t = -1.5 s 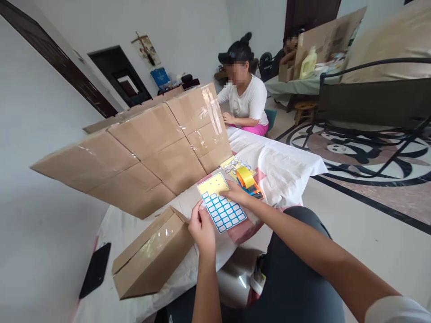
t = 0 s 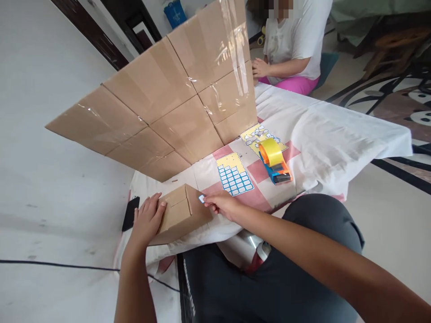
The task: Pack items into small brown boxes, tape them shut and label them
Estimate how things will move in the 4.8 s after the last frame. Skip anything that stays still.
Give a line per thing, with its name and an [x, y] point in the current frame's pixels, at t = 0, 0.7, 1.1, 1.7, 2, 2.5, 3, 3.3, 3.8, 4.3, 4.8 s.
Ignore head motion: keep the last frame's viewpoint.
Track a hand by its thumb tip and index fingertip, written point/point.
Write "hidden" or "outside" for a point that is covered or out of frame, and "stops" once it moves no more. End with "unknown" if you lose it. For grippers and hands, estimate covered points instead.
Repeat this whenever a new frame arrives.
left hand: [162, 203]/[162, 195] [138, 222]/[135, 213] stops

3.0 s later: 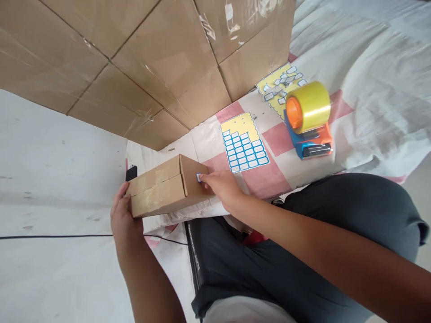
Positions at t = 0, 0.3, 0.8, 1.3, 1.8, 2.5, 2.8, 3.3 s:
right hand: [199, 175]/[205, 185] [202, 173]/[207, 183] [202, 172]/[207, 184] [205, 174]/[211, 184] [203, 172]/[209, 184] [201, 173]/[206, 184] [201, 173]/[207, 184] [208, 197]/[198, 178]

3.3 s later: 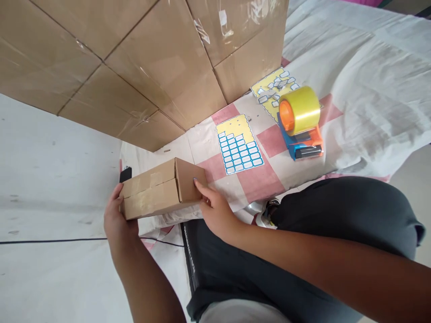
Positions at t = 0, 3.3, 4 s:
small brown cardboard box: [164, 188] hidden outside
small white label sticker: [195, 181] [325, 18] [325, 18]

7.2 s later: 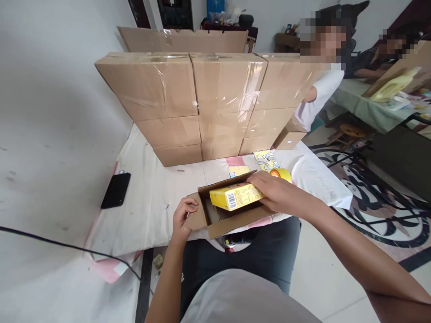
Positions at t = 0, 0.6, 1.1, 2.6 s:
small brown cardboard box: [230, 208] [230, 208] [234, 204] [235, 199]
left hand: [196, 212]/[195, 213] [197, 211]/[196, 212] [197, 214]/[184, 202] [212, 211]/[223, 193]
right hand: [261, 194]/[251, 191] [248, 199]/[241, 196] [260, 186]/[256, 177] [266, 198]/[266, 178]

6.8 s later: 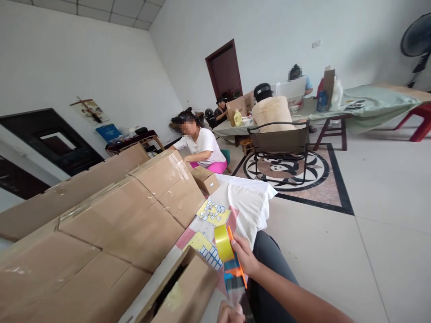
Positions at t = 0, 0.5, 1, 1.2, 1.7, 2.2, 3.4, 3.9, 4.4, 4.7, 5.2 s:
small brown cardboard box: [183, 292] [183, 292] [183, 292] [183, 292] [183, 292] [183, 292] [177, 294] [174, 293] [171, 294] [164, 309] outside
sheet of blue-bordered labels: [205, 250] [205, 250] [205, 250] [205, 250] [205, 250] [205, 250] [205, 250] [205, 250] [205, 250] [205, 250] [201, 258]
tape dispenser with yellow tape roll: [228, 253] [251, 273] [239, 244] [223, 227] [226, 229] stops
strip of clear tape: [235, 293] outside outside outside outside outside [141, 297] [159, 278] [157, 278] [157, 289] [157, 289]
right hand: [233, 240]/[224, 244] [252, 243]/[248, 281] [242, 224]/[236, 237] [214, 221]/[216, 223] [221, 222]/[226, 217] [164, 310]/[166, 309] [181, 270]/[182, 270] [182, 280]/[186, 271] [183, 261]/[188, 251] [207, 237]/[206, 240] [206, 255]/[205, 241]

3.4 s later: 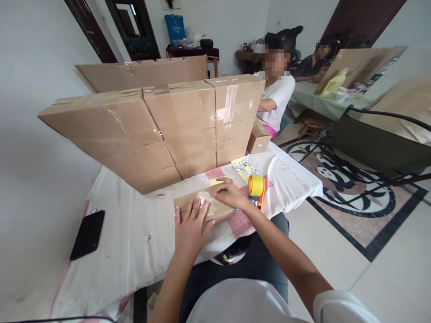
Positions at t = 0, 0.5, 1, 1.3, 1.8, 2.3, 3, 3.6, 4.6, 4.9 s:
small brown cardboard box: [205, 206] [203, 205] [206, 205] [198, 211] [186, 215] [189, 213] stops
sheet of blue-bordered labels: [217, 181] [217, 181] [217, 181] [217, 181] [224, 197] [223, 196] [249, 200] [247, 205] [247, 193] [247, 193]
strip of clear tape: [206, 199] [220, 196] [234, 199] [233, 208] stops
small white label sticker: hidden hidden hidden hidden hidden hidden hidden [244, 207] [216, 217] [225, 221]
right hand: [214, 195]/[215, 195] [211, 201]/[217, 198] [218, 191]/[224, 186] [240, 186]/[238, 188] [229, 197]/[233, 187] [228, 194]/[228, 193] [250, 202]/[242, 207] [252, 206]/[245, 211] [223, 221]/[218, 217] [233, 222]/[227, 219]

